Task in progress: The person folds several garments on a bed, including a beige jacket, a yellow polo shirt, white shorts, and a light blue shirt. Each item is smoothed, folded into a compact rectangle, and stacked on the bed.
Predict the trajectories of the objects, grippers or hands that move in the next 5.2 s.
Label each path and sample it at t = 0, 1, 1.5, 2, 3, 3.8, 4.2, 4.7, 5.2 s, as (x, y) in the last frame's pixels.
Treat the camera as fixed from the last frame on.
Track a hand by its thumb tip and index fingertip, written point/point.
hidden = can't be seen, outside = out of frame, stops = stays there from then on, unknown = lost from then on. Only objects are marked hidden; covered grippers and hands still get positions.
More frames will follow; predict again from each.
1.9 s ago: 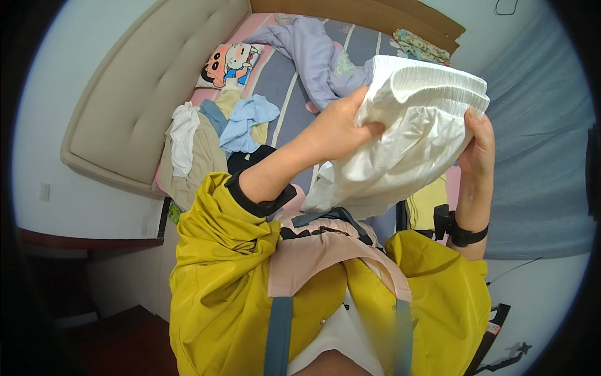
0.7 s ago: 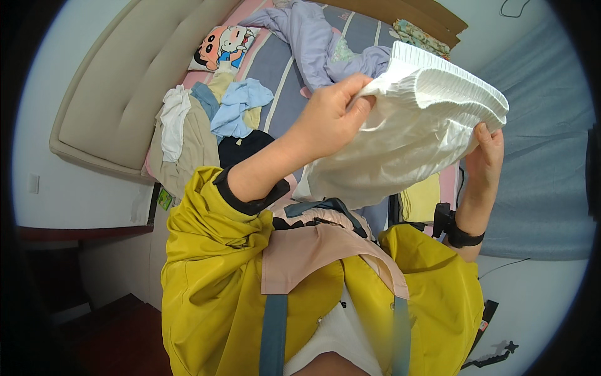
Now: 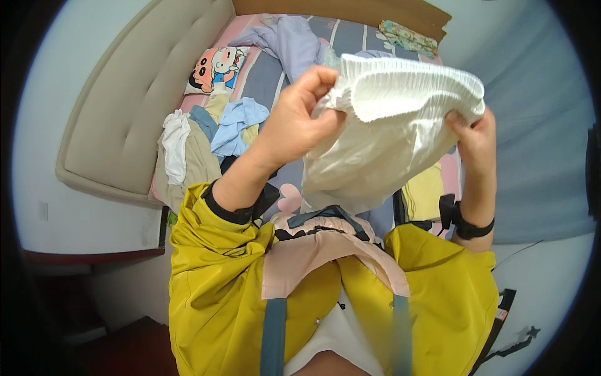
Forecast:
white shorts: (390, 127) (322, 123) (323, 153) (320, 142) (340, 175) (358, 169) (355, 182) (339, 190) (331, 188)
left hand: (341, 117)/(345, 81) (303, 132)/(320, 129) (325, 122)/(341, 122) (299, 117)/(314, 119) (267, 135)/(286, 137) (305, 161)/(315, 157) (288, 170)/(309, 172) (291, 171)/(297, 164) (277, 176)/(284, 169)
right hand: (451, 113)/(449, 91) (347, 26)/(348, 28) (404, 148)/(398, 151) (378, 172)/(377, 171) (411, 182)/(404, 181) (427, 145)/(414, 146) (420, 155)/(414, 158) (411, 169)/(404, 167) (406, 176)/(399, 174)

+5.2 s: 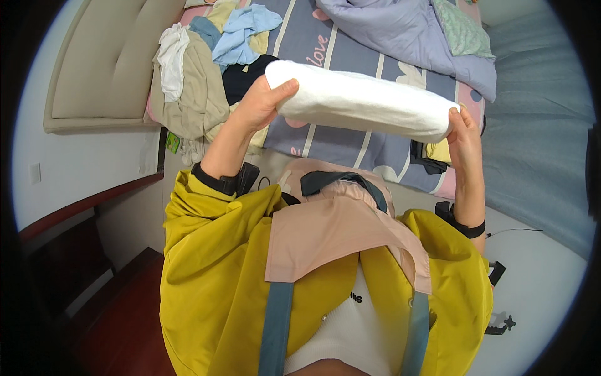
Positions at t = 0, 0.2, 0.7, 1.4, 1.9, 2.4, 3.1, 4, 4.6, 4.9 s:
white shorts: (364, 102) (364, 106) (343, 111) (339, 104) (358, 42) (333, 91) (333, 117) stops
left hand: (295, 78)/(303, 71) (285, 81)/(296, 73) (253, 91)/(279, 68) (260, 75)/(273, 70) (276, 2)/(284, 2) (298, 140)/(297, 139) (310, 144)/(297, 139) (300, 120)/(295, 121) (304, 110)/(296, 108) (301, 108)/(294, 107)
right hand: (452, 108)/(444, 105) (460, 111)/(451, 106) (440, 109)/(435, 112) (441, 94)/(439, 97) (446, 23)/(447, 19) (375, 143)/(379, 134) (352, 132)/(363, 124) (371, 110)/(377, 109) (365, 100)/(369, 98) (360, 115)/(358, 117)

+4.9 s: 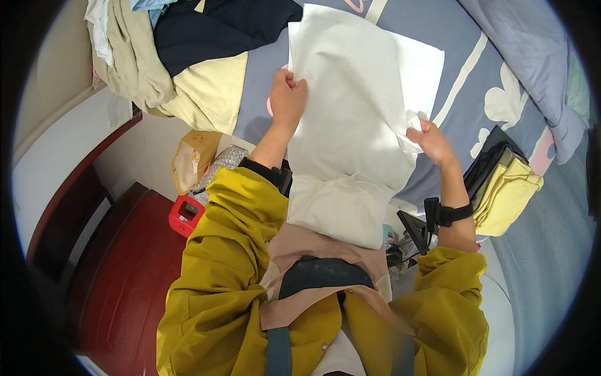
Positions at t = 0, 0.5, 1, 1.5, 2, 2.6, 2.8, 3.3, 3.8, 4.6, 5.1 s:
white shorts: (355, 122) (355, 123) (359, 122) (357, 120) (358, 123) (430, 357) hidden hidden hidden outside outside
left hand: (303, 82)/(292, 77) (286, 119)/(281, 122) (291, 75)/(288, 74) (292, 56)/(284, 58) (292, 51)/(291, 53) unknown
right hand: (406, 130)/(402, 128) (423, 125)/(421, 124) (446, 94)/(446, 94) (435, 88)/(440, 90) (434, 84)/(428, 78) unknown

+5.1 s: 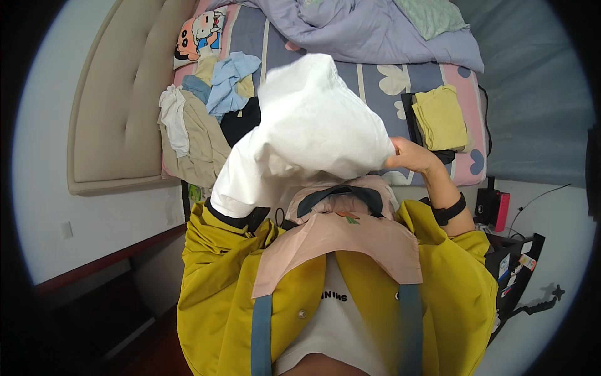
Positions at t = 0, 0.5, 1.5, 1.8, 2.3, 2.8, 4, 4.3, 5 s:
white shorts: (310, 127) (343, 149) (337, 117) (329, 100) (327, 100) (337, 150) (336, 131) (338, 136) (339, 150)
left hand: (301, 132)/(316, 122) (283, 145)/(304, 142) (255, 101)/(247, 99) (261, 70)/(247, 69) (287, 134)/(277, 131) (313, 193)/(310, 198) (302, 131)/(295, 132) (309, 154)/(306, 154) (311, 198)/(311, 202)
right hand: (381, 153)/(369, 150) (415, 90)/(400, 91) (437, 94)/(427, 94) (401, 47)/(399, 48) (387, 126)/(389, 124) (379, 180)/(380, 181) (371, 113)/(378, 116) (377, 144)/(384, 146) (375, 188)/(376, 189)

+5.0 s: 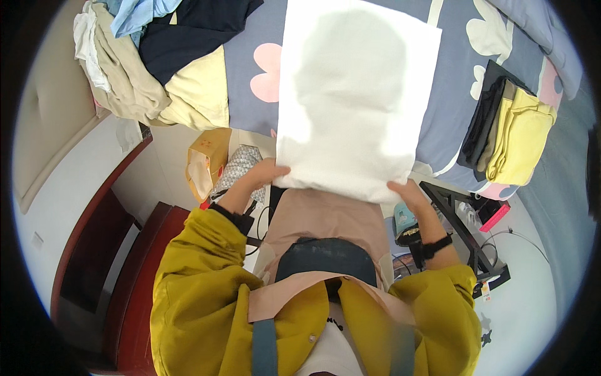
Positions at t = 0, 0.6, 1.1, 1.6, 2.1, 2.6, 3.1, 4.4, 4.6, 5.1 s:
white shorts: (352, 99) (358, 61) (360, 55) (362, 57) (492, 113) (529, 151) (533, 147) stops
light blue shirt: (141, 13) (141, 13) (141, 13) (141, 13) (141, 13) (141, 13) (141, 13) outside outside (173, 63)
left hand: (289, 168)/(289, 166) (282, 17)/(288, 24) (331, 65)/(324, 34) (312, 59)/(296, 55) (449, 65)/(426, 50) (516, 147)/(532, 125) (502, 135)/(510, 118) (143, 15)/(139, 15) (205, 20)/(207, 12) (163, 112)/(206, 98)
right hand: (389, 182)/(389, 173) (454, 63)/(440, 57) (384, 76)/(392, 53) (405, 79)/(401, 79) (485, 159)/(484, 143) (496, 178)/(491, 171) (486, 161)/(501, 151) (354, 113)/(361, 105) (325, 56)/(323, 66) (147, 65)/outside

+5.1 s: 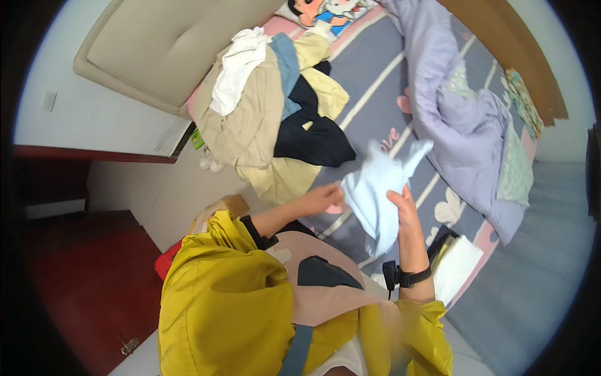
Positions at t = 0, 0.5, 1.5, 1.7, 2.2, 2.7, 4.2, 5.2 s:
light blue shirt: (378, 193) (401, 222) (480, 250) (458, 259) (454, 266) (415, 251) (438, 279) (432, 286)
left hand: (346, 194)/(349, 199) (397, 215)/(401, 192) (496, 275)/(491, 269) (470, 252)/(470, 224) (449, 256)/(457, 231) (489, 251)/(480, 231) (417, 263)/(409, 251) (375, 267)/(376, 264)
right hand: (387, 194)/(386, 176) (429, 256)/(426, 240) (462, 275)/(478, 250) (494, 275)/(493, 259) (499, 291)/(500, 270) (458, 300)/(479, 284) (487, 290)/(493, 284) (483, 310)/(486, 305)

